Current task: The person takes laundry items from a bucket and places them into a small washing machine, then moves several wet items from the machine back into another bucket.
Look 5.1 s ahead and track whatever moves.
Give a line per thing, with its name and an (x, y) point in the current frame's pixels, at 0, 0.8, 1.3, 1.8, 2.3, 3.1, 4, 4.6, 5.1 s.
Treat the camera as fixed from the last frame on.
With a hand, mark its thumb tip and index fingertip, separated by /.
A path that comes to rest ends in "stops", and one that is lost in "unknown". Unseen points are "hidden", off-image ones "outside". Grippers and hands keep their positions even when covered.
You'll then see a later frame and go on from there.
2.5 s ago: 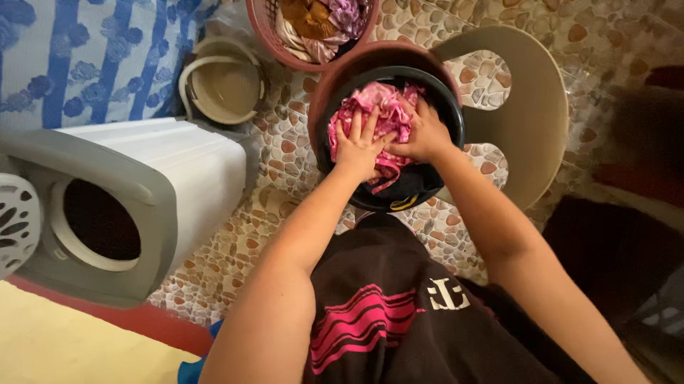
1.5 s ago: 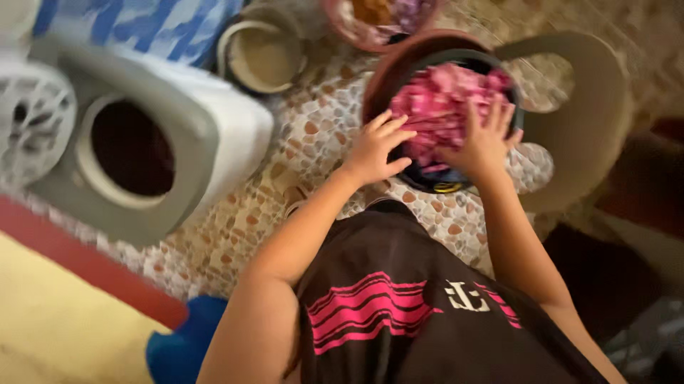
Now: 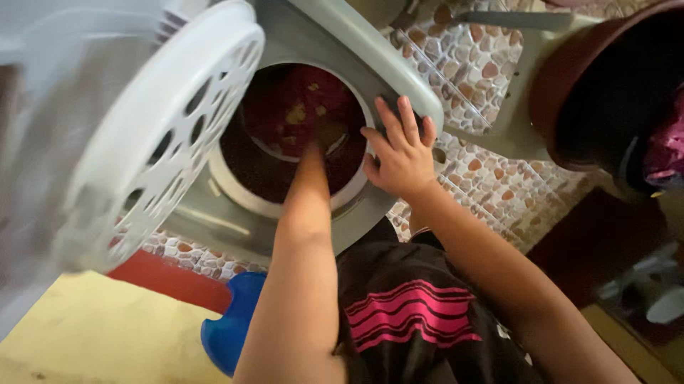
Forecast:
pink cartoon-print garment: (299, 107) (414, 288) (608, 216) outside outside outside outside stops
black and yellow patterned garment: hidden hidden hidden (339, 148) (339, 148) (339, 148) (339, 148) (306, 112) (304, 102)
left hand: (345, 127)/(337, 110) outside (345, 192)/(339, 118) outside outside (624, 143)/outside (627, 140)/(640, 97) (305, 114)/(287, 97) (338, 129)/(334, 116)
right hand: (371, 154)/(367, 133) (426, 149)/(429, 78) outside outside outside (630, 144)/outside (665, 166)/outside (373, 159)/(360, 126) (370, 157)/(364, 130)

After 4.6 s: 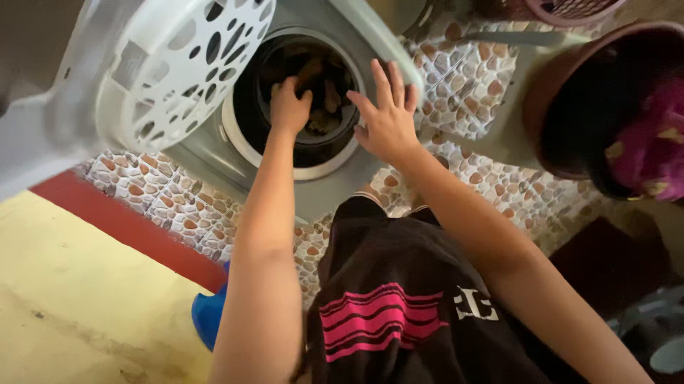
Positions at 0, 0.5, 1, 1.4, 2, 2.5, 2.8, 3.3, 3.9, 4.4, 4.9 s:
black and yellow patterned garment: (312, 91) (314, 90) (320, 82) (354, 100) (564, 93) outside outside outside (660, 123) outside outside
left hand: (310, 91)/(297, 75) (341, 117)/(340, 106) (320, 106)/(325, 91) (332, 216)/(355, 159) (416, 101)/(413, 72) outside outside (675, 150)/outside (625, 146)/(683, 84) (642, 156)/outside (627, 177)/(667, 129)
right hand: (363, 128)/(353, 94) (360, 127)/(357, 101) (360, 128)/(357, 102) (359, 143)/(377, 67) outside outside outside outside (620, 157)/outside (640, 173)/outside (662, 216)/outside

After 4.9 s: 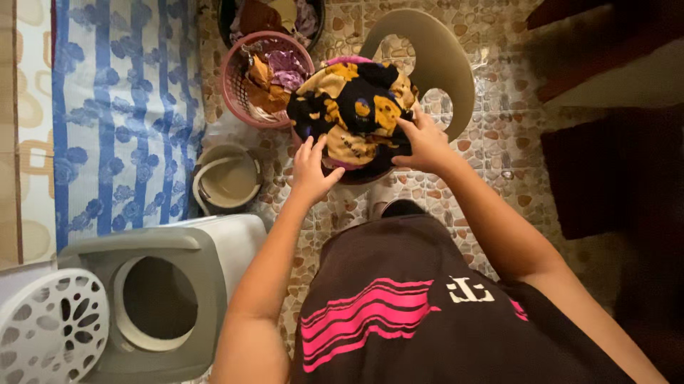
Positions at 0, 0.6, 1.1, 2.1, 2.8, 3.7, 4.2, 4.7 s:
left hand: (341, 171)/(322, 138) (416, 126)/(399, 103) (505, 40)/(489, 20) outside outside outside outside outside
right hand: (395, 164)/(399, 119) (473, 125)/(474, 89) (581, 47)/(578, 15) outside outside outside outside outside

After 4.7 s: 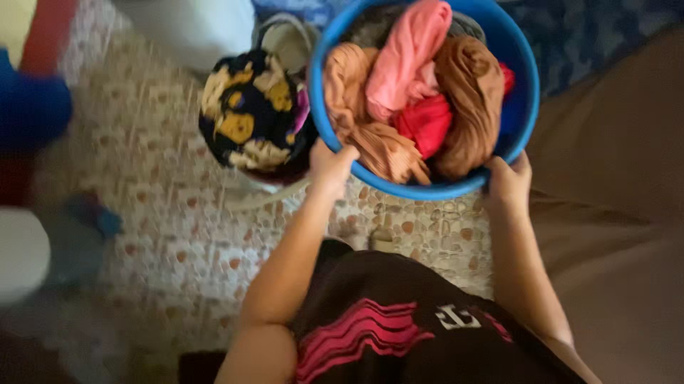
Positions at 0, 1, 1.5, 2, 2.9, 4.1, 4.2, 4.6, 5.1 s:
blue plastic basin: (422, 94) (116, 87) (56, 34) outside outside (348, 82) (347, 82) (349, 71) (348, 60)
brown garment: (468, 105) (468, 105) (468, 105) (468, 105) (468, 105) (468, 105) (468, 105) (468, 105) (343, 62)
left hand: (355, 150)/(348, 141) (72, 153)/(70, 146) (11, 89)/(7, 82) (30, 20)/(29, 14) outside (318, 44)/(322, 44) (318, 43)/(323, 43) (324, 41)/(333, 29) (315, 17)/(316, 14)
right hand: (490, 162)/(496, 142) (181, 122)/(188, 107) (123, 66)/(130, 51) (121, 27)/(133, 16) (251, 30)/(264, 28) (310, 113)/(316, 118) (310, 112)/(314, 118) (317, 95)/(325, 109) (344, 89)/(347, 92)

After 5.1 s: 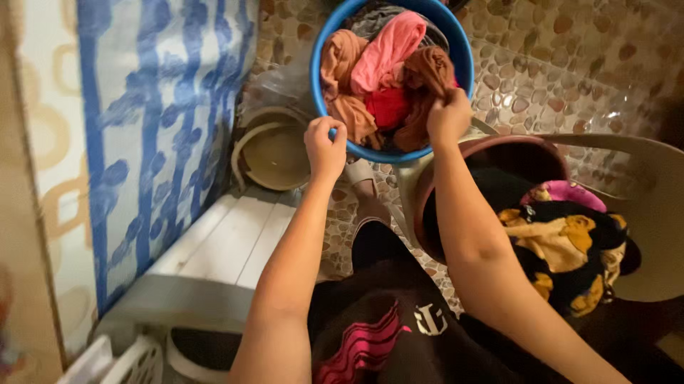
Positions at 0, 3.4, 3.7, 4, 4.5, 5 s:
brown garment: (426, 91) outside outside outside outside (205, 359)
left hand: (343, 125)/(338, 122) outside unknown
right hand: (443, 95)/(448, 89) outside outside outside (215, 368)/(201, 360) (220, 347)/(208, 336)

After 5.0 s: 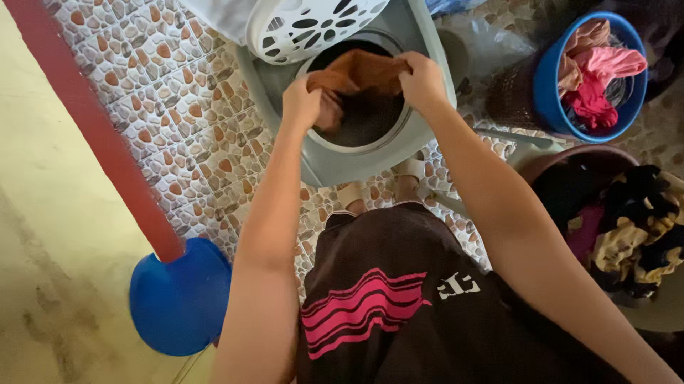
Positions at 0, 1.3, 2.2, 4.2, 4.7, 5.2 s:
brown garment: (358, 80) (343, 106) (343, 106) (343, 106) hidden hidden
red garment: (591, 105) (591, 105) (594, 99) hidden hidden (350, 54)
left hand: (317, 88)/(318, 76) (551, 98)/(551, 91) (571, 79)/(564, 75) unknown
right hand: (404, 75)/(399, 61) (554, 116)/(563, 113) (583, 115)/(586, 114) unknown

